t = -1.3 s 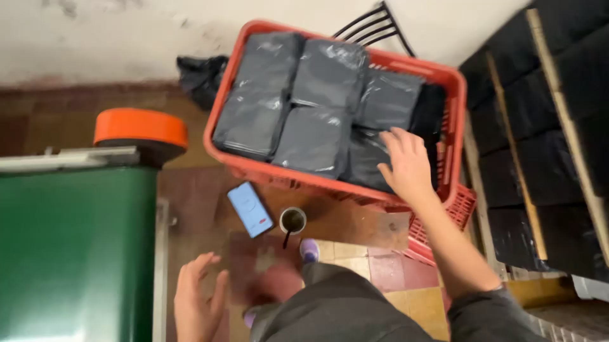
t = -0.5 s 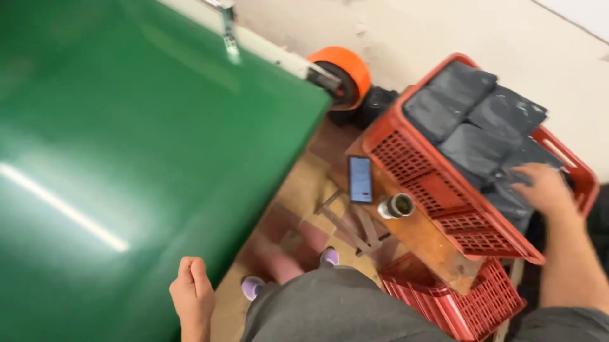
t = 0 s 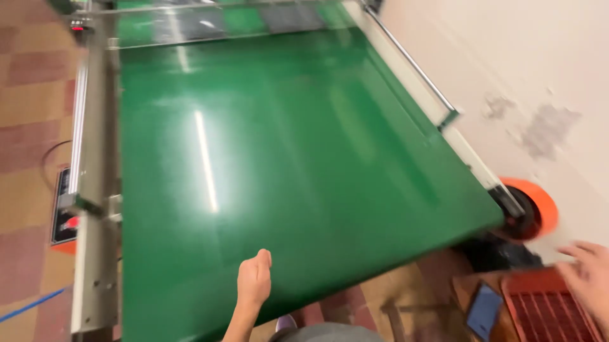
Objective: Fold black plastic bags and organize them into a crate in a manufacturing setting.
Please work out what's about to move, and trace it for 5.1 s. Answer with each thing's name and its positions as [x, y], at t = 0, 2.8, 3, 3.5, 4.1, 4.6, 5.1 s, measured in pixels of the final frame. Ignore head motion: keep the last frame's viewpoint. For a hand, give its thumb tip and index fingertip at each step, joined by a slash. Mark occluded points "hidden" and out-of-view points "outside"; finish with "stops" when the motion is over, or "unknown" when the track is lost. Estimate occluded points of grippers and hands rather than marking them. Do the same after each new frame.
black plastic bag: [188, 23] [188, 23] [188, 23] [188, 23] [188, 23] [228, 184] [228, 175]

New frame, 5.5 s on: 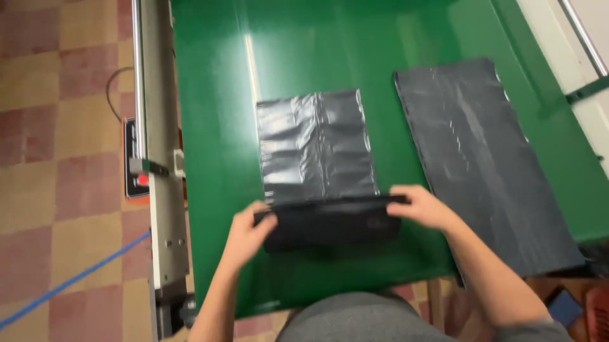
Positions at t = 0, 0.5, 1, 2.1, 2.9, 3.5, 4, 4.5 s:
black plastic bag: [322, 181] [327, 125] [324, 131] [339, 213] [347, 200] [327, 202] stops
black plastic bag: [481, 166] [481, 166] [481, 166] [481, 166] [481, 166] [450, 171] [423, 164] [430, 173]
left hand: [274, 218]/[272, 215] [270, 111]/[261, 111] [277, 127]/[297, 133] [320, 210]/[319, 216] [404, 258]/[415, 227] [465, 192]/[462, 192] [408, 113]/[394, 107] [385, 143]/[410, 143]
right hand: [387, 210]/[391, 208] [343, 102]/[348, 90] [341, 111]/[340, 101] [338, 242]/[333, 233] [468, 301]/[488, 265] [572, 198]/[571, 189] [467, 106]/[469, 88] [518, 157]/[519, 149]

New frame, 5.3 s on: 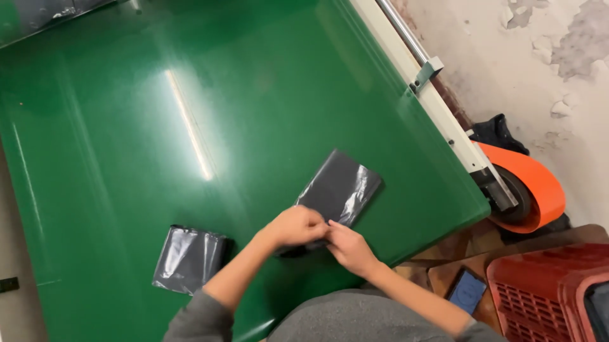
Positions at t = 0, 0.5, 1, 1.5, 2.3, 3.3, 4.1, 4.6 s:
black plastic bag: [190, 259] [190, 259] [190, 259] [199, 272] outside outside hidden hidden
black plastic bag: [331, 199] [351, 191] [241, 239] [204, 256] outside outside hidden hidden
left hand: [320, 225]/[317, 228] [328, 174]/[318, 172] [189, 263]/[181, 256] [174, 259]/[159, 255] outside outside outside outside/[216, 340]
right hand: [329, 242]/[321, 230] [367, 199]/[364, 199] [260, 247]/[262, 222] [207, 273]/[217, 246] outside outside [301, 331]/[291, 310] [267, 316]/[253, 289]

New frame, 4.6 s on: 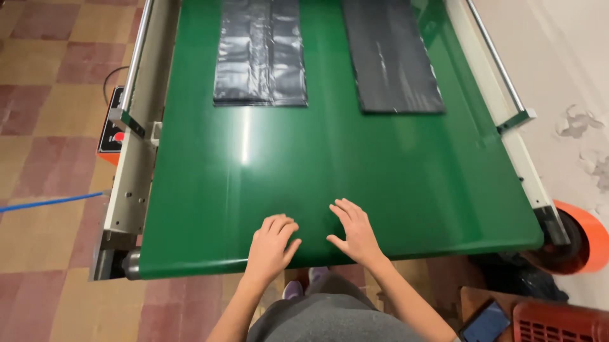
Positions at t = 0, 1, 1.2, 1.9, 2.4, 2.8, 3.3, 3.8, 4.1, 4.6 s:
black plastic bag: [260, 49] [292, 152] [309, 149] [305, 149] [299, 150] [292, 177] [307, 185] [326, 194] [325, 184] [308, 193]
black plastic bag: [392, 52] [392, 52] [392, 52] [392, 52] [392, 52] [392, 52] [392, 52] [392, 52] [392, 52] [492, 132]
left hand: [298, 242]/[295, 228] [254, 271]/[252, 258] [256, 220]/[253, 220] [261, 117]/[255, 116] [273, 128]/[285, 139] [233, 162]/[252, 163] [282, 223]/[281, 219] [308, 179]/[300, 177] [347, 210]/[343, 182] [418, 239]/[414, 234]
right hand: [329, 238]/[333, 206] [331, 244]/[322, 237] [345, 220]/[339, 216] [337, 120]/[340, 116] [320, 122]/[318, 114] [329, 195]/[326, 187] [293, 225]/[287, 205] [342, 205]/[335, 201] [401, 256]/[410, 226] [493, 244]/[490, 235]

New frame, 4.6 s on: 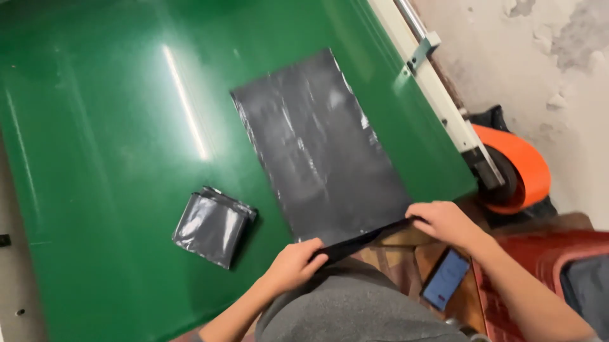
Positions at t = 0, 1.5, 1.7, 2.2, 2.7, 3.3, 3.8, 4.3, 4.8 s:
black plastic bag: [214, 226] [214, 226] [214, 226] [214, 226] [214, 226] [214, 226] [235, 234] [303, 272] outside
black plastic bag: [319, 157] [318, 183] [320, 181] [350, 190] [365, 180] [268, 208] [253, 219] [299, 246] outside
left hand: [324, 258]/[320, 251] [253, 183]/[260, 182] [292, 213]/[268, 192] [343, 203]/[340, 205] [343, 160]/[331, 158] [217, 225]/[205, 218] [214, 218]/[198, 210] [307, 273]/[314, 257] outside
right hand: [415, 224]/[410, 214] [366, 186]/[359, 180] [367, 190]/[360, 184] [347, 228]/[335, 216] [378, 191]/[379, 193] [273, 224]/[275, 207] [238, 237]/[248, 208] [327, 290]/[337, 267] outside

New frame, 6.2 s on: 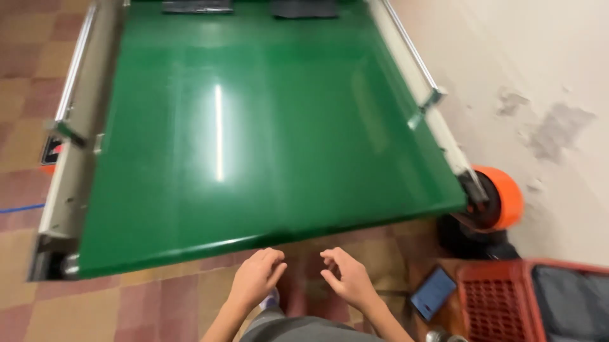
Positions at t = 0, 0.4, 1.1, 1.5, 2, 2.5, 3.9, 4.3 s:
black plastic bag: [197, 6] [197, 6] [197, 6] [178, 147] [198, 153] [232, 157] [215, 169] [217, 174]
left hand: [286, 267]/[282, 260] [213, 267]/[207, 256] [214, 232]/[206, 210] [225, 245]/[214, 223] [172, 242]/[172, 234] [195, 127]/[190, 129] [197, 172]/[189, 155] [212, 204]/[201, 172]
right hand: [326, 272]/[326, 254] [254, 254]/[251, 229] [243, 219]/[241, 182] [240, 242]/[233, 214] [278, 229]/[273, 220] [259, 118]/[261, 112] [234, 183]/[234, 168] [226, 179]/[240, 155]

